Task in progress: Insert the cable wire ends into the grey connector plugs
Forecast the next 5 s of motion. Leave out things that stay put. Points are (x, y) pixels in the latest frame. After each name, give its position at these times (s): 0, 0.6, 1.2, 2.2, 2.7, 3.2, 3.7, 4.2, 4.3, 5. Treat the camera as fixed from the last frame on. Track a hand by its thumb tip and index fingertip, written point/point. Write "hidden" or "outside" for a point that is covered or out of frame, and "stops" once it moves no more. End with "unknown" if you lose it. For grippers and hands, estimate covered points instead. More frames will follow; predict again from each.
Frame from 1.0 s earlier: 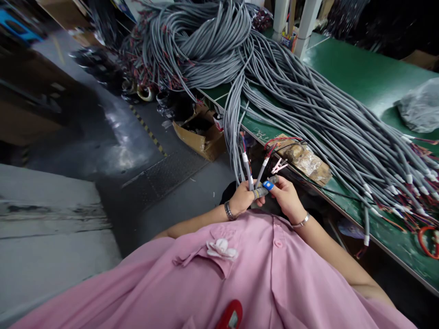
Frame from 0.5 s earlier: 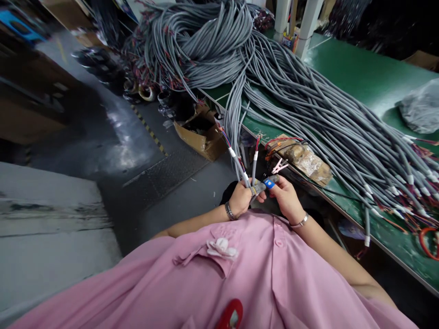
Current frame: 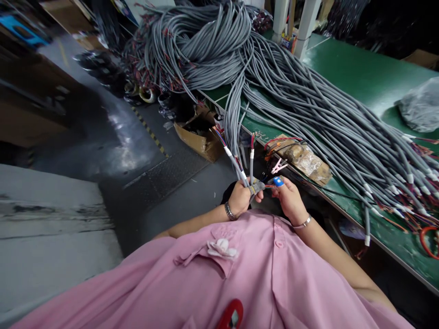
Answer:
bunch of grey cables: (246, 179) (253, 183) (254, 176) (255, 176) (253, 175) (255, 174) (251, 176) (255, 174) (255, 174) (251, 175)
left hand: (264, 184)/(261, 189) (271, 195)/(264, 200) (271, 183)/(268, 188) stops
right hand: (274, 180)/(273, 185) (268, 184)/(270, 185) (289, 165)/(276, 172) (291, 161)/(276, 168) (290, 164)/(279, 169) (287, 161)/(280, 166) (289, 162)/(278, 166) (288, 159)/(278, 165) (288, 159)/(278, 164) (287, 163)/(277, 167)

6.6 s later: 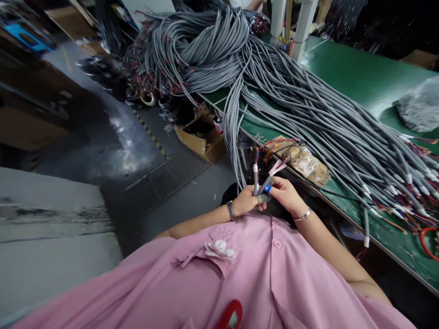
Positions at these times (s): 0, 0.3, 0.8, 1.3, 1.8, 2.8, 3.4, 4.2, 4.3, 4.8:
bunch of grey cables: (255, 184) (251, 181) (254, 184) (244, 181) (248, 177) (251, 175) (251, 174) stops
left hand: (272, 198)/(265, 202) (268, 189)/(265, 196) (270, 195)/(267, 200) (263, 184)/(262, 190) (264, 184)/(263, 188) (267, 183)/(265, 187) (267, 181)/(267, 186) (265, 182)/(265, 188) (265, 181)/(265, 186) (264, 179)/(265, 183)
right hand: (264, 187)/(265, 189) (275, 185)/(272, 185) (267, 184)/(270, 189) (265, 183)/(269, 188) (289, 166)/(275, 174) (290, 162)/(275, 169) (283, 163)/(275, 168) stops

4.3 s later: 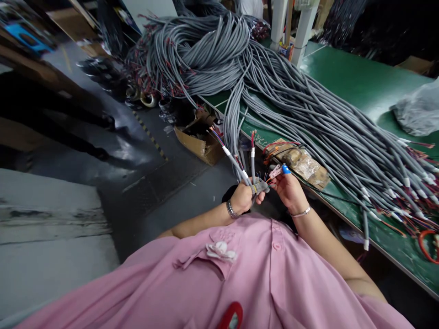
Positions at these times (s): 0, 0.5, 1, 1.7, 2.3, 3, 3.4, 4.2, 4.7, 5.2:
bunch of grey cables: (247, 178) (249, 177) (248, 177) (248, 179) (248, 178) (248, 181) (252, 187) (251, 186) (247, 185) (247, 186)
left hand: (266, 184)/(266, 189) (265, 181)/(266, 185) (266, 181)/(266, 186) (267, 184)/(266, 189) (267, 181)/(267, 186) (266, 185)/(265, 191) (270, 197)/(266, 202) (268, 192)/(267, 196) (264, 189)/(265, 194) (264, 191)/(265, 194)
right hand: (285, 166)/(276, 171) (282, 167)/(277, 170) (283, 167)/(276, 170) (287, 166)/(277, 170) (286, 168)/(278, 173) (286, 169)/(273, 178) (270, 188)/(271, 191) (270, 188)/(270, 191) (264, 184)/(265, 189) (263, 185)/(263, 189)

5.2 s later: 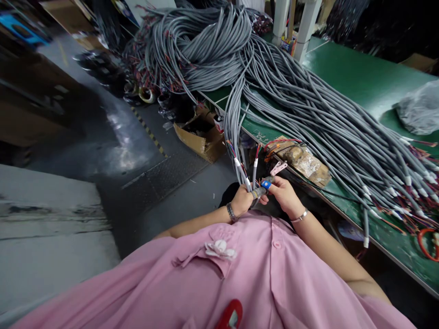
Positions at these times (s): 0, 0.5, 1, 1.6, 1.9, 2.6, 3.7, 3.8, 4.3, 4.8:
bunch of grey cables: (248, 183) (246, 182) (247, 182) (251, 183) (248, 181) (254, 172) (253, 173) (253, 173) (252, 175) (250, 176)
left hand: (266, 188)/(266, 191) (263, 185)/(263, 189) (263, 184)/(264, 190) (267, 188)/(266, 195) (265, 186)/(264, 191) (270, 182)/(268, 186) (270, 180)/(269, 184) (270, 180)/(269, 184) (270, 182)/(268, 187) (268, 179)/(267, 182)
right hand: (265, 182)/(265, 186) (266, 183)/(268, 187) (269, 185)/(271, 188) (267, 182)/(268, 186) (274, 181)/(273, 183) (288, 163)/(278, 169) (290, 164)/(278, 169) (289, 163)/(278, 168) (294, 163)/(280, 169) (289, 163)/(278, 169)

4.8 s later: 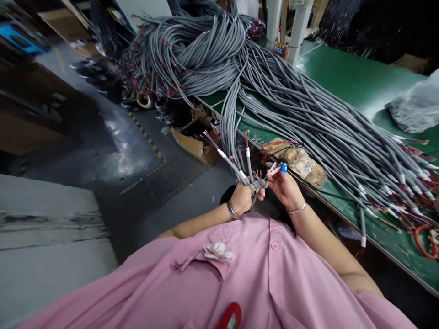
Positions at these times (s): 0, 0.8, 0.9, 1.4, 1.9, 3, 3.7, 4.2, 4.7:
bunch of grey cables: (246, 178) (243, 179) (244, 179) (245, 180) (245, 183) (248, 178) (252, 179) (243, 188) (241, 194)
left hand: (263, 181)/(263, 184) (261, 181)/(262, 184) (263, 180)/(263, 184) (264, 181)/(263, 186) (263, 188)/(262, 192) (265, 180)/(265, 185) (268, 182)/(269, 187) (258, 191)/(261, 194) (251, 196)/(259, 202)
right hand: (283, 165)/(274, 171) (283, 164)/(275, 169) (283, 165)/(275, 170) (284, 165)/(276, 169) (268, 184)/(268, 186) (283, 167)/(278, 175) (285, 164)/(275, 171) (279, 180)/(275, 185) (266, 201)/(266, 205)

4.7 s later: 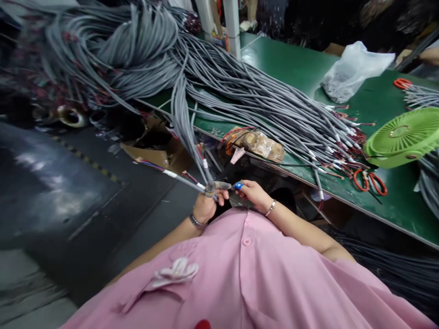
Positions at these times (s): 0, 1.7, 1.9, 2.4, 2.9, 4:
bunch of grey cables: (207, 186) (139, 218) (145, 208) (129, 188) (155, 193) (163, 193)
single grey cable: hidden (210, 189) (187, 188) (149, 171) (140, 170) (144, 169)
left hand: (216, 184)/(228, 189) (146, 208)/(167, 205) (158, 198)/(176, 190) (130, 179)/(154, 191) (135, 179)/(154, 185) (134, 177)/(162, 177)
right hand: (235, 185)/(236, 190) (218, 178)/(221, 183) (194, 178)/(199, 182) (164, 175)/(166, 172) (188, 200)/(185, 198) (199, 196)/(193, 194)

